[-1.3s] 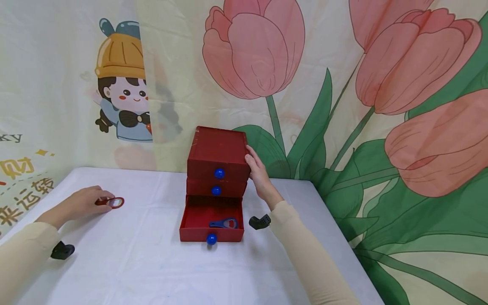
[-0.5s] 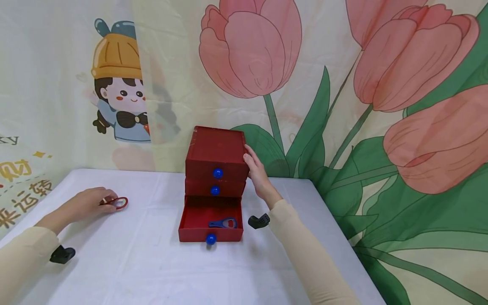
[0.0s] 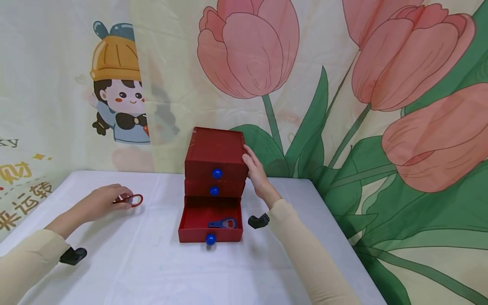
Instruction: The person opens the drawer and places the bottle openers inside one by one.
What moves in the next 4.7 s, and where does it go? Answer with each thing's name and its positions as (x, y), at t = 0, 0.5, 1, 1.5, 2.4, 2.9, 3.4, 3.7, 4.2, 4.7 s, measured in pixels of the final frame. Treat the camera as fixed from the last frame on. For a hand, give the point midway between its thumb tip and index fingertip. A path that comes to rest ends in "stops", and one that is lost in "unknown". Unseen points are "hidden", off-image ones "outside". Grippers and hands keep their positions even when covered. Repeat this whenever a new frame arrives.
red bottle opener: (130, 200) (152, 200) (172, 201) (189, 208) (204, 216) (203, 218) (202, 223) stops
left hand: (128, 205) (150, 204) (172, 206) (188, 211) (204, 219) (203, 220) (202, 217) (195, 213) (180, 214) (172, 228)

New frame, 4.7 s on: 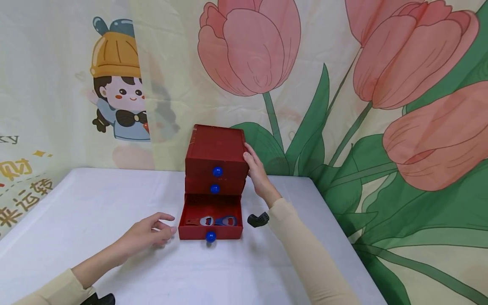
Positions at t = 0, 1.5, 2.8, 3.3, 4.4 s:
red drawer with blue knob: (210, 222) (210, 222) (211, 219) (212, 217) (212, 210)
left hand: (172, 226) (200, 240) (210, 235) (211, 230) (212, 218)

